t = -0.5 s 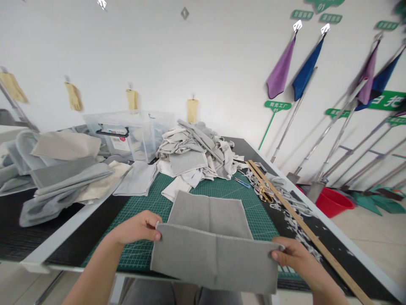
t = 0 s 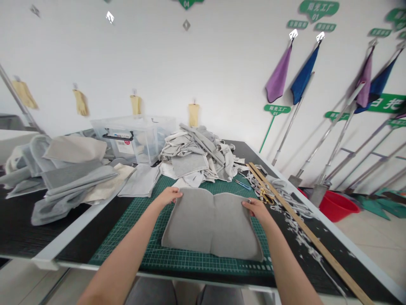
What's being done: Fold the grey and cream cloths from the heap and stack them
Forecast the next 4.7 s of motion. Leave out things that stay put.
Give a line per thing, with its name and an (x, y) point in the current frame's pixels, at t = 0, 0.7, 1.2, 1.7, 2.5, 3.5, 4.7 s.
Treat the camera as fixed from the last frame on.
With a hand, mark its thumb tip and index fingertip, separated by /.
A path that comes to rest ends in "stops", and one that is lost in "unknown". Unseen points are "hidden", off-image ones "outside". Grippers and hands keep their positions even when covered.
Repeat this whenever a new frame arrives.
grey cloth: (213, 225) (211, 226) (211, 227) (219, 238) (218, 237) (219, 228) (218, 235)
left hand: (183, 195)/(179, 199) (182, 198)/(179, 201) (179, 202)/(176, 204) (181, 216)/(179, 214) (191, 222)/(189, 208) (182, 230)/(187, 224) (186, 265)/(192, 270)
right hand: (242, 202)/(246, 208) (240, 206)/(242, 212) (242, 208)/(242, 211) (254, 217)/(254, 218) (243, 252)/(240, 231) (225, 264)/(218, 251) (247, 262)/(240, 264)

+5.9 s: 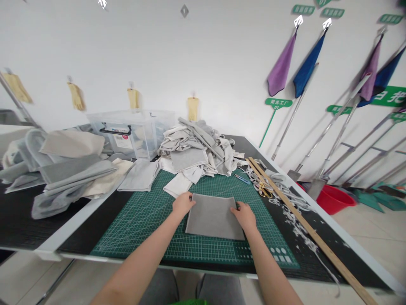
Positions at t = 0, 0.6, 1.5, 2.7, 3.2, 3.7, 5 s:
grey cloth: (214, 217) (213, 217) (169, 207) (140, 171) stops
left hand: (194, 202)/(193, 198) (196, 202)/(196, 197) (174, 190)/(174, 190) (144, 187)/(145, 183) (175, 178)/(176, 175) unknown
right hand: (233, 208)/(234, 205) (225, 212)/(226, 210) (206, 229)/(202, 237) (199, 243)/(198, 252) (199, 244)/(198, 252) (200, 245)/(199, 252) (206, 239)/(203, 246)

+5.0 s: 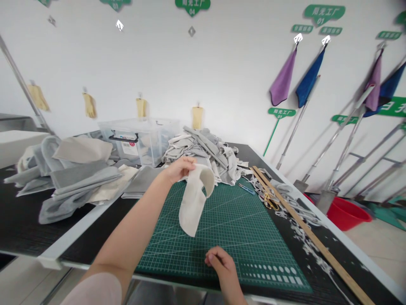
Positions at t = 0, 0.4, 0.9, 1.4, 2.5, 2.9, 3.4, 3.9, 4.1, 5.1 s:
cream cloth: (195, 197) (190, 210) (194, 221) (218, 193) (213, 241) (213, 230) (215, 241) (218, 225) (216, 225) (207, 215)
left hand: (196, 169)/(192, 170) (201, 182)/(198, 183) (198, 165)/(193, 167) (189, 201)/(188, 200) (180, 280)/(182, 275) (189, 246)/(186, 248) (187, 264)/(181, 261) (194, 202)/(192, 205) (194, 201)/(193, 204) (183, 202)/(182, 198)
right hand: (210, 252)/(208, 259) (220, 215)/(231, 197) (230, 195)/(230, 198) (257, 212)/(252, 208) (235, 212)/(236, 205) (243, 287)/(233, 250) (243, 274)/(247, 285) (233, 210)/(232, 212) (230, 208)/(229, 211) (231, 212)/(232, 206)

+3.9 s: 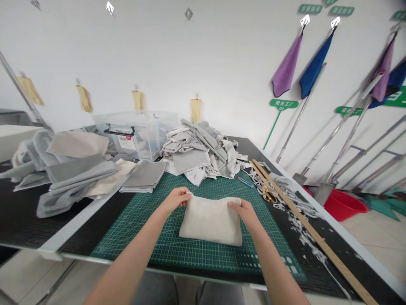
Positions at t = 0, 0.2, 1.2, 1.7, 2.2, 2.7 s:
cream cloth: (211, 220) (210, 219) (202, 211) (204, 222) (206, 217) (209, 219)
left hand: (191, 195)/(189, 199) (192, 195)/(190, 198) (180, 195)/(180, 192) (182, 214)/(180, 217) (194, 233)/(206, 228) (194, 231)/(206, 223)

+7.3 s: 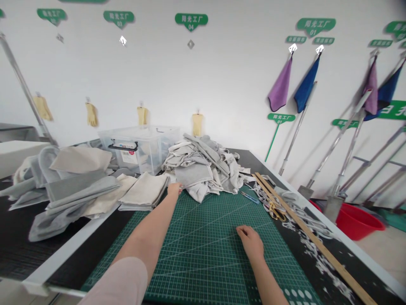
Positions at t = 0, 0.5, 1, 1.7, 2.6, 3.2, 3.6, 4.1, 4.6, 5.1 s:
light grey cloth: (193, 175) (193, 175) (193, 175) (197, 179) (204, 218) (212, 261) (212, 262) (213, 261) (218, 250) (220, 244)
right hand: (240, 228)/(237, 231) (241, 228)/(237, 231) (241, 228)/(237, 231) (241, 227)/(238, 229) (225, 229)/(222, 209) (215, 234)/(213, 219) (219, 233)/(214, 219) (220, 229)/(216, 218) (231, 228)/(226, 224) (261, 226)/(258, 222)

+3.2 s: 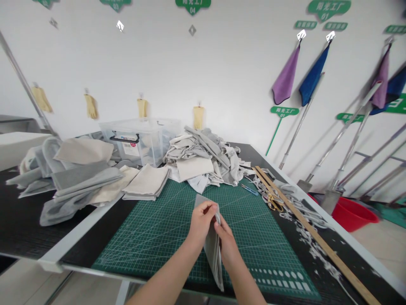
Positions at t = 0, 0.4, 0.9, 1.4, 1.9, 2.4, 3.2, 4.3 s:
light grey cloth: (213, 244) (212, 245) (214, 244) (219, 235) (221, 230) (222, 231) (217, 230) (216, 232)
left hand: (216, 206)/(219, 207) (218, 210)/(218, 206) (217, 209)/(214, 209) (210, 207)/(207, 207) (183, 196)/(180, 196) (182, 182)/(176, 181) (182, 262)/(187, 254) (183, 211)/(188, 209)
right hand: (216, 221)/(213, 207) (219, 219)/(215, 207) (220, 216)/(217, 206) (231, 216)/(227, 212) (260, 214)/(257, 211) (265, 206)/(256, 204) (237, 259)/(232, 261) (256, 229)/(251, 227)

